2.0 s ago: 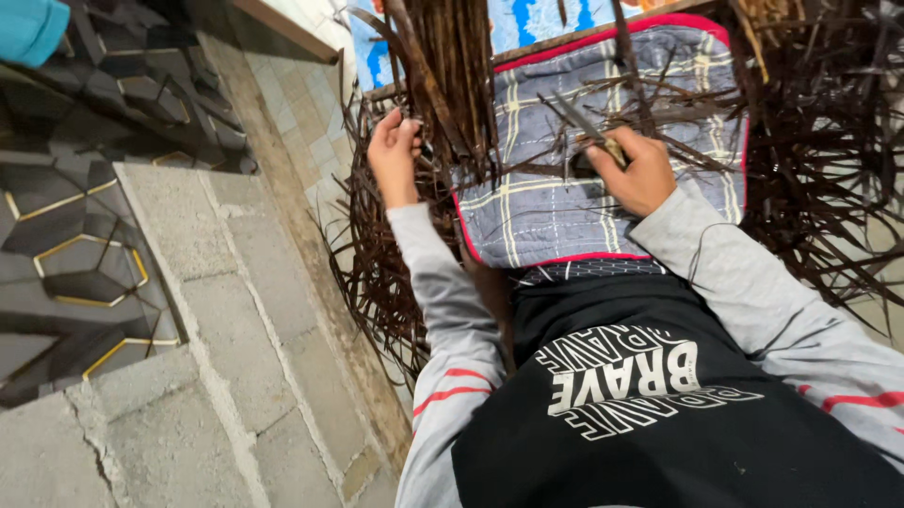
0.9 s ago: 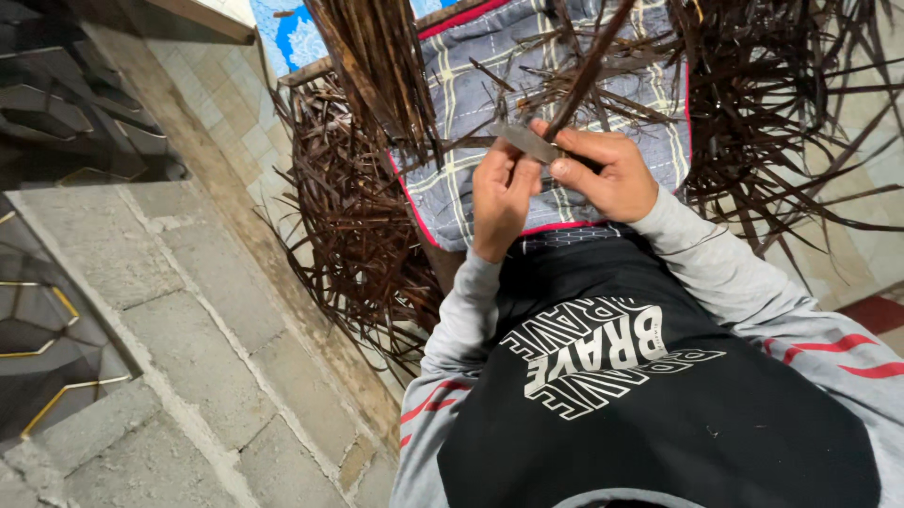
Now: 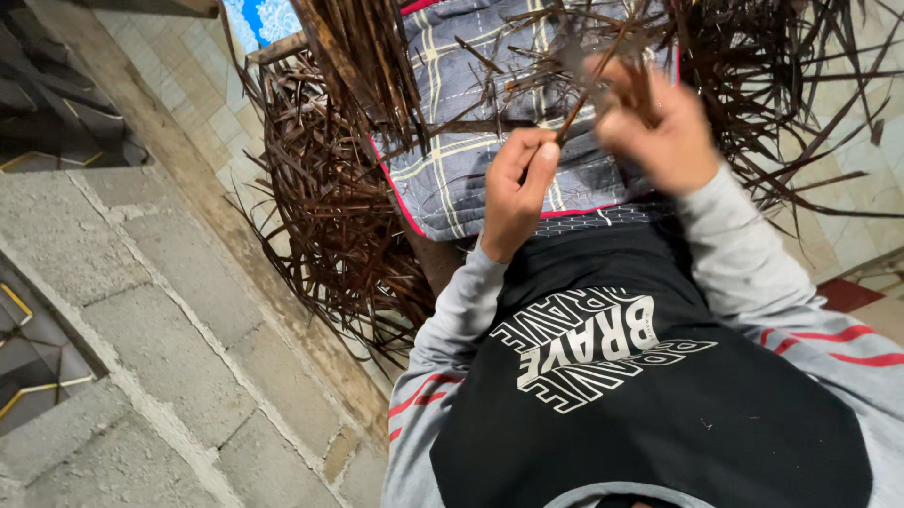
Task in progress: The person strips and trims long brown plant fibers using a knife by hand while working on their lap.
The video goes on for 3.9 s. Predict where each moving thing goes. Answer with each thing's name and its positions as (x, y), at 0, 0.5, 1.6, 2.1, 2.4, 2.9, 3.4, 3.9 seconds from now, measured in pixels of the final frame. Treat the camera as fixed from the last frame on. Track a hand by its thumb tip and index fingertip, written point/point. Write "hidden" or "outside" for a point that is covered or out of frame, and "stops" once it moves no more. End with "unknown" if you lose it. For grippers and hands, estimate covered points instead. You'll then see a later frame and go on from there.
knife with pale handle: (596, 92) (660, 67) (569, 69) (570, 73) (583, 66) (580, 62) (583, 55) (595, 60)
long brown fiber strand: (596, 76) (614, 82) (618, 9) (569, 76) (576, 65) (573, 75) (571, 77) (559, 90)
left hand: (551, 149)/(558, 143) (536, 173)/(539, 172) (530, 137)/(529, 110) (519, 150)/(505, 118) (501, 153)/(512, 143) (503, 149)/(514, 135) (503, 147)/(509, 120) (484, 146)/(493, 126)
right hand: (598, 120)/(590, 68) (647, 68)/(641, 36) (570, 90)/(576, 60) (567, 89)/(560, 54) (581, 77)/(565, 53) (574, 76)/(559, 50) (577, 70)/(567, 48) (588, 81)/(579, 47)

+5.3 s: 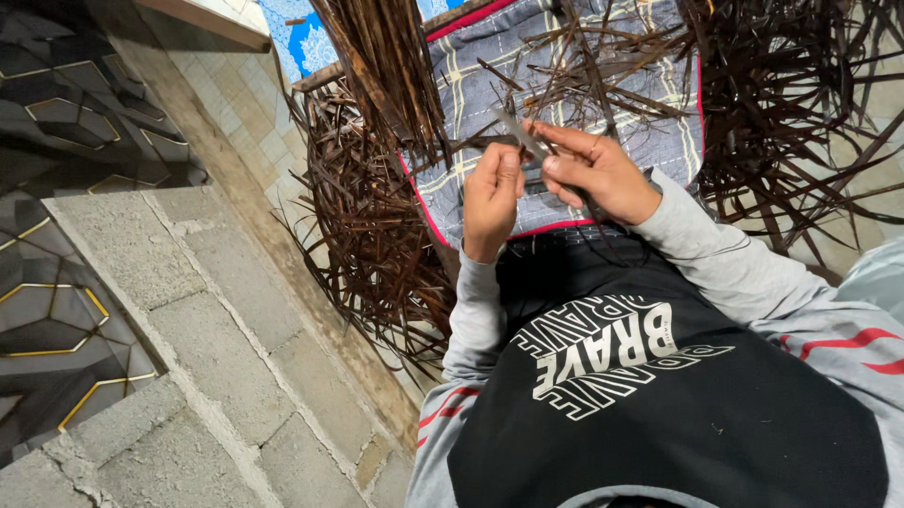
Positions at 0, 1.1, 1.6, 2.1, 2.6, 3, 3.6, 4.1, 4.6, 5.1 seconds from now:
knife with pale handle: (544, 155) (590, 91) (627, 85) (575, 131) (591, 98) (673, 50) (589, 118) (578, 141) (570, 173) (641, 93)
long brown fiber strand: (552, 82) (584, 105) (596, 97) (583, 78) (576, 106) (614, 87) (578, 108) (576, 116) (581, 120) (601, 108)
left hand: (510, 153)/(526, 165) (550, 169)/(564, 161) (542, 184)/(557, 177) (544, 151)/(549, 131) (529, 164)/(534, 156) (513, 182)/(522, 175) (525, 176)/(532, 163) (524, 173)/(531, 163) (525, 174)/(533, 162) (521, 188)/(528, 179)
right hand: (546, 165)/(530, 124) (592, 104)/(572, 90) (618, 79)/(609, 39) (566, 141)/(556, 97) (585, 120)/(570, 78) (666, 45)/(643, 17) (588, 130)/(582, 93) (576, 163)/(576, 97) (569, 185)/(541, 125) (632, 101)/(609, 63)

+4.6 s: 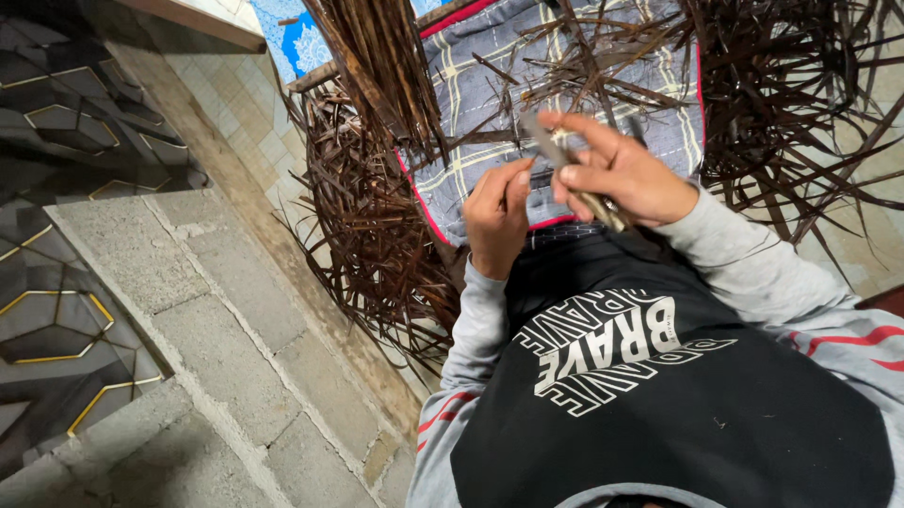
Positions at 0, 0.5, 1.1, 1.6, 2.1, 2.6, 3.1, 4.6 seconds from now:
knife with pale handle: (568, 167) (638, 83) (621, 84) (586, 101) (561, 136) (579, 116) (589, 108) (619, 98)
long brown fiber strand: (578, 113) (598, 100) (587, 92) (574, 102) (572, 100) (568, 103) (566, 99) (578, 101)
left hand: (523, 169)/(531, 157) (519, 184)/(526, 174) (505, 165)/(507, 144) (519, 158)/(530, 148) (534, 138)/(539, 129) (532, 147)/(535, 136) (525, 153)/(527, 146) (520, 159)/(532, 154)
right hand: (567, 179)/(538, 118) (629, 92)/(605, 54) (614, 96)/(594, 52) (581, 109)/(561, 85) (560, 145)/(541, 95) (571, 132)/(559, 91) (579, 129)/(573, 71) (603, 80)/(607, 75)

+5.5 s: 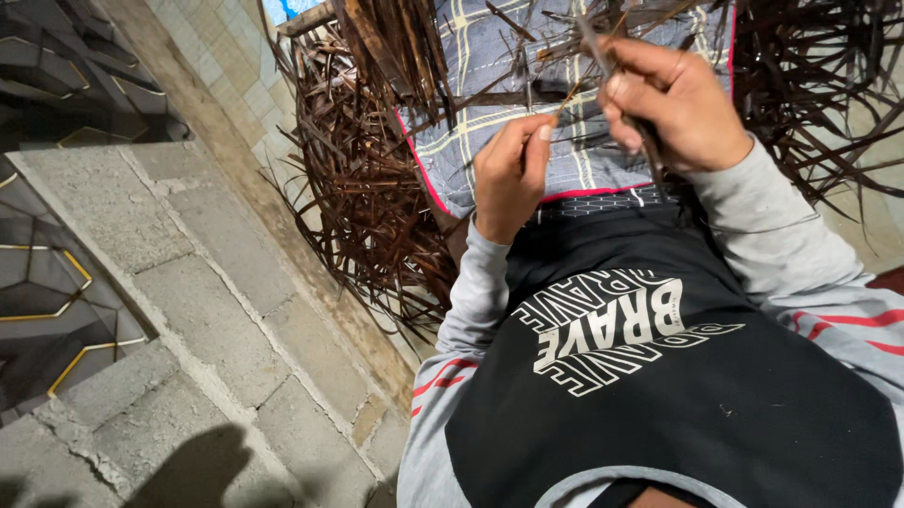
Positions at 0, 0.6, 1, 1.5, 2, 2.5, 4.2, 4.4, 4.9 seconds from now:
knife with pale handle: (617, 87) (629, 76) (595, 106) (656, 62) (643, 72) (707, 14) (612, 99) (599, 92) (572, 126)
long brown fiber strand: (592, 65) (619, 69) (598, 70) (604, 56) (608, 59) (633, 38) (607, 57) (604, 74) (617, 50)
left hand: (543, 130)/(551, 120) (563, 113)/(575, 97) (541, 124)/(551, 112) (544, 129)/(549, 108) (544, 133)/(550, 116) (546, 136)/(550, 122) (532, 127)/(533, 113) (545, 131)/(548, 118) (547, 127)/(552, 118)
right hand: (608, 87)/(585, 49) (618, 86)/(602, 41) (588, 113)/(577, 46) (639, 50)/outside (632, 64)/(621, 9) outside (619, 101)/(592, 45) (595, 106)/(577, 58) (573, 138)/(549, 101)

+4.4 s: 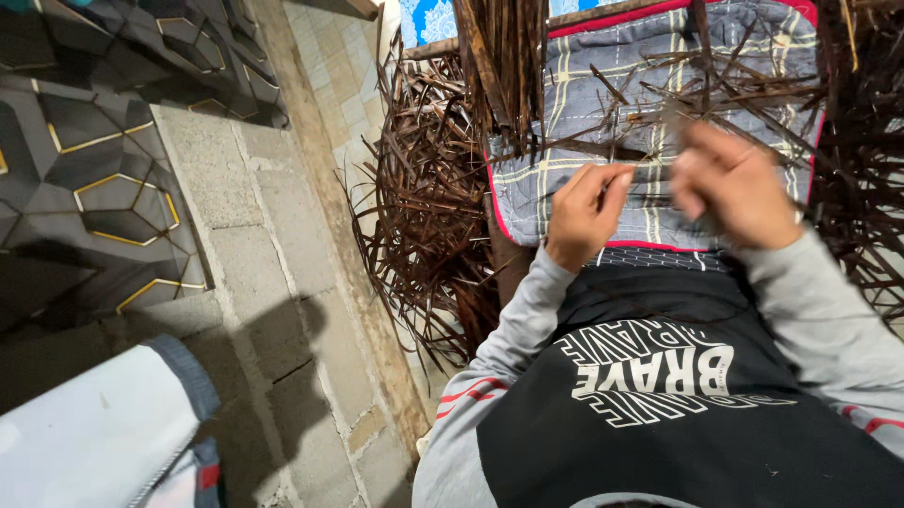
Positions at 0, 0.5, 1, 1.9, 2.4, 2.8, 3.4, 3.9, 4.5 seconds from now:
knife with pale handle: (685, 152) (652, 178) (697, 155) (680, 195) (697, 190) (708, 179) (679, 191) (677, 193) (684, 189)
long brown fiber strand: (692, 138) (709, 120) (707, 125) (717, 123) (724, 128) (731, 126) (789, 89) (780, 90) (786, 95)
left hand: (626, 177)/(630, 168) (627, 176)/(633, 169) (639, 182)/(644, 161) (636, 177)/(640, 167) (633, 183)/(639, 173) (633, 181)/(637, 173) (634, 183)/(640, 173) (642, 185)/(655, 181) (651, 181)/(659, 168)
right hand: (679, 164)/(669, 120) (651, 189)/(634, 152) (690, 149)/(674, 116) (674, 182)/(655, 134) (688, 181)/(670, 133) (704, 174)/(691, 118) (679, 186)/(663, 139) (686, 191)/(643, 168) (689, 179)/(648, 155)

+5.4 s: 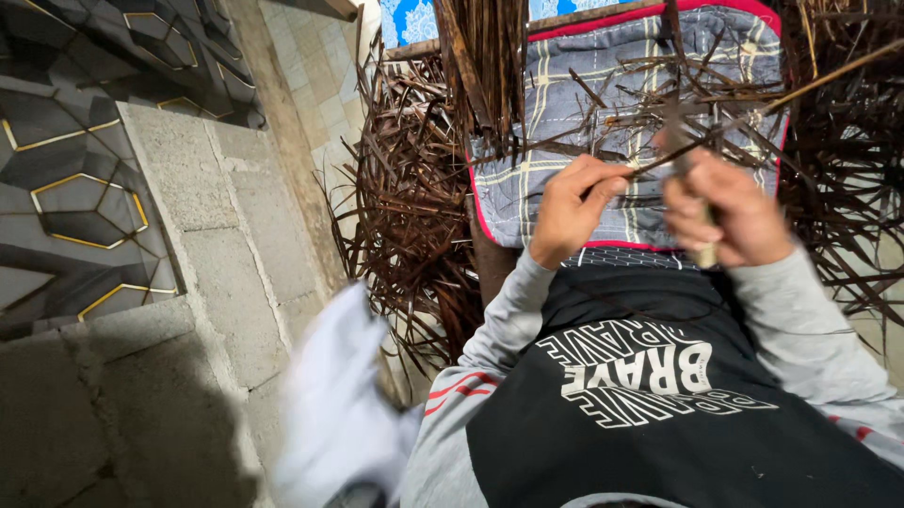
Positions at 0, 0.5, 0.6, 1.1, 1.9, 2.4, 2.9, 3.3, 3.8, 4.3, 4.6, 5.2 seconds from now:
knife with pale handle: (685, 181) (695, 174) (692, 172) (699, 173) (681, 205) (667, 243) (665, 255) (677, 167) (711, 141) (709, 155) (716, 152) (744, 128)
long brown fiber strand: (763, 111) (752, 113) (746, 115) (757, 103) (804, 126) (823, 103) (848, 85) (481, 116) (627, 129) (648, 132) (640, 151) (642, 158)
left hand: (621, 179)/(630, 169) (621, 175)/(631, 175) (623, 175)/(634, 172) (633, 168)/(642, 165) (664, 161)/(662, 128) (704, 159)/(714, 143) (774, 141)/(777, 115) (604, 76)/(612, 67) (654, 160)/(665, 140) (631, 148)/(644, 132) (633, 163)/(642, 150) (625, 176)/(635, 161)
right hand: (694, 176)/(655, 146) (707, 167)/(669, 131) (700, 169)/(665, 135) (703, 164)/(668, 129) (661, 172)/(660, 187) (642, 197)/(627, 190) (624, 197)/(623, 195) (689, 156)/(649, 132) (713, 123)/(696, 97) (709, 139)/(695, 88) (707, 120)/(701, 86) (739, 93)/(733, 86)

